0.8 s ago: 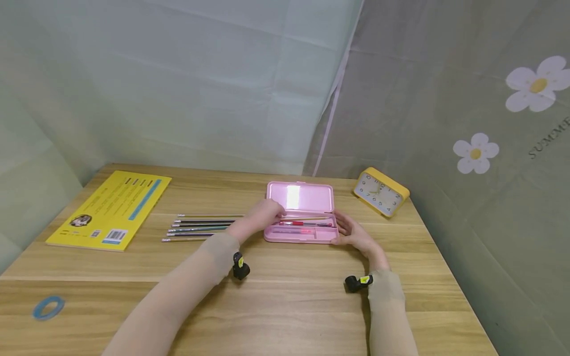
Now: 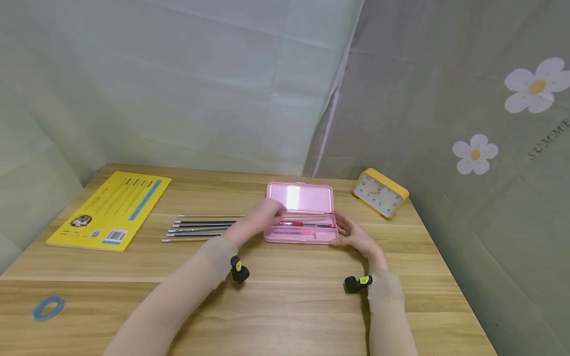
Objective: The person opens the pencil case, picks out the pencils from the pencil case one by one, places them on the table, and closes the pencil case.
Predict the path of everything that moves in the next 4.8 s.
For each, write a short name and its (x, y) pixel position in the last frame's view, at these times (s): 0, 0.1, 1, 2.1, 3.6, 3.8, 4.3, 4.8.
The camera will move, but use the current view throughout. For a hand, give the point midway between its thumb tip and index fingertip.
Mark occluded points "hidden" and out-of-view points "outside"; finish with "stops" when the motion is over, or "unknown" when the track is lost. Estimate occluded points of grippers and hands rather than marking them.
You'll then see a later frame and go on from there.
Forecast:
yellow pencil: (301, 215) (300, 211) (254, 193) (202, 235) (201, 245) stops
left hand: (274, 215) (273, 213) (221, 193) (168, 233) (168, 245) (169, 245) (173, 242) (210, 211)

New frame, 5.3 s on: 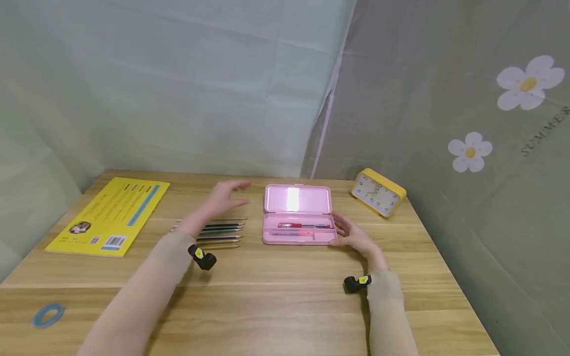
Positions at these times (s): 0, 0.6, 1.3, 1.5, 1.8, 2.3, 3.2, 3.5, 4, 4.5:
pink pencil case: (298, 216) (298, 215) (299, 215) (299, 215) (299, 215) (300, 221) (301, 226) stops
left hand: (240, 193) (257, 192) (259, 192) (259, 191) (257, 192) (255, 203) (261, 217) (260, 218) (260, 223) (260, 223)

